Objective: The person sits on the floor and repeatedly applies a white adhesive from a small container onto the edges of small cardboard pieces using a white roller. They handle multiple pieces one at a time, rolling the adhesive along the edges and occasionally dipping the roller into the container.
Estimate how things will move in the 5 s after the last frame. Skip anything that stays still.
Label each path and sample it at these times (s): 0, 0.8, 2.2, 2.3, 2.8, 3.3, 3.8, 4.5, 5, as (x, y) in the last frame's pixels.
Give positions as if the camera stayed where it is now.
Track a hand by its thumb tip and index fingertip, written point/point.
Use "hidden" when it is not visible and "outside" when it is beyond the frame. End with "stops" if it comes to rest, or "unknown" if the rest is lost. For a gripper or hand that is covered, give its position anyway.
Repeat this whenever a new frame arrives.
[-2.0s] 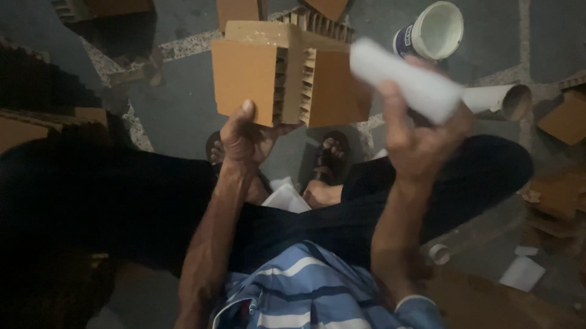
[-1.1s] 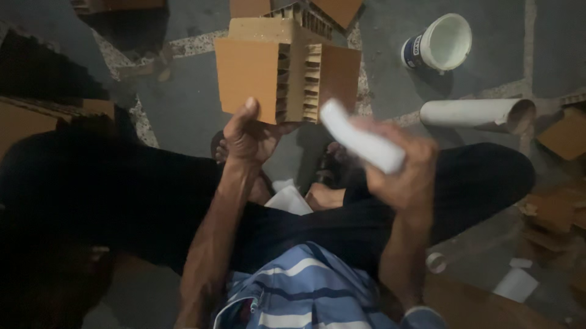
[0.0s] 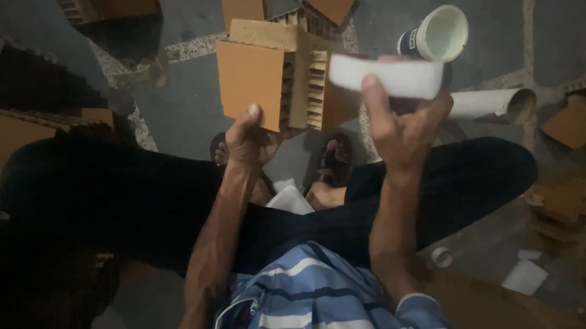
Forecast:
folding honeycomb cardboard corner piece: (291, 77) (296, 78) (297, 93) (296, 92) (297, 92) (273, 87) (300, 121) (279, 105) (284, 106)
white foam glue applicator: (385, 77) (381, 136) (375, 93) (364, 98) (423, 126) (472, 51) (457, 57) (456, 49) hidden
left hand: (254, 108)/(284, 84) (253, 107)/(283, 84) (243, 103)/(276, 82) (243, 102)/(275, 82) (255, 107)/(282, 89) (259, 110)/(256, 92) (278, 132)/(279, 115) (251, 103)/(239, 91) (255, 101)/(244, 87)
right hand: (377, 86)/(421, 61) (366, 138)/(377, 122) (358, 99)/(370, 77) (350, 103)/(360, 83) (408, 132)/(427, 111) (465, 48)/(467, 46) (449, 60)/(458, 56) (453, 50)/(457, 45) unknown

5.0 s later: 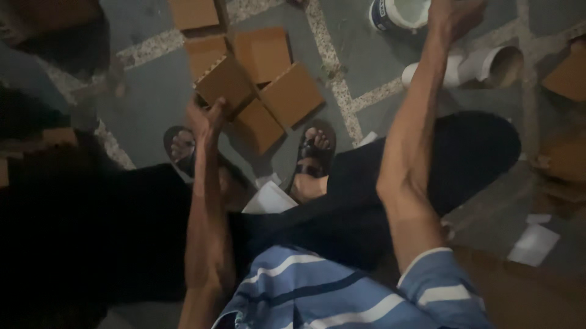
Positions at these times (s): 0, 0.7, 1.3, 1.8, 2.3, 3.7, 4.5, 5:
folding honeycomb cardboard corner piece: (255, 99) (252, 94) (254, 76) (256, 77) (256, 71) (249, 64) stops
white foam glue applicator: hidden hidden (375, 31) (309, 68) (302, 80) (275, 39) (280, 49) (284, 69)
left hand: (223, 97)/(209, 84) (211, 92)/(201, 88) (215, 70)/(198, 65) (263, 104)/(246, 115) (247, 91)/(239, 93) (247, 81)/(229, 80) stops

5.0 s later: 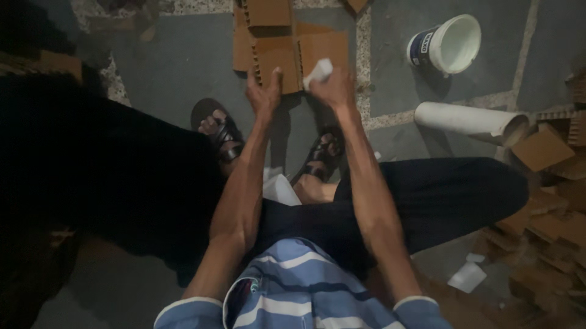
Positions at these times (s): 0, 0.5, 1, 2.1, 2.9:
white foam glue applicator: (319, 73) (314, 40) (372, 34) (349, 45) (328, 47)
right hand: (315, 80)/(323, 77) (319, 54)/(316, 31) (367, 45)/(364, 33) (347, 54)/(347, 41) (330, 55)/(334, 40)

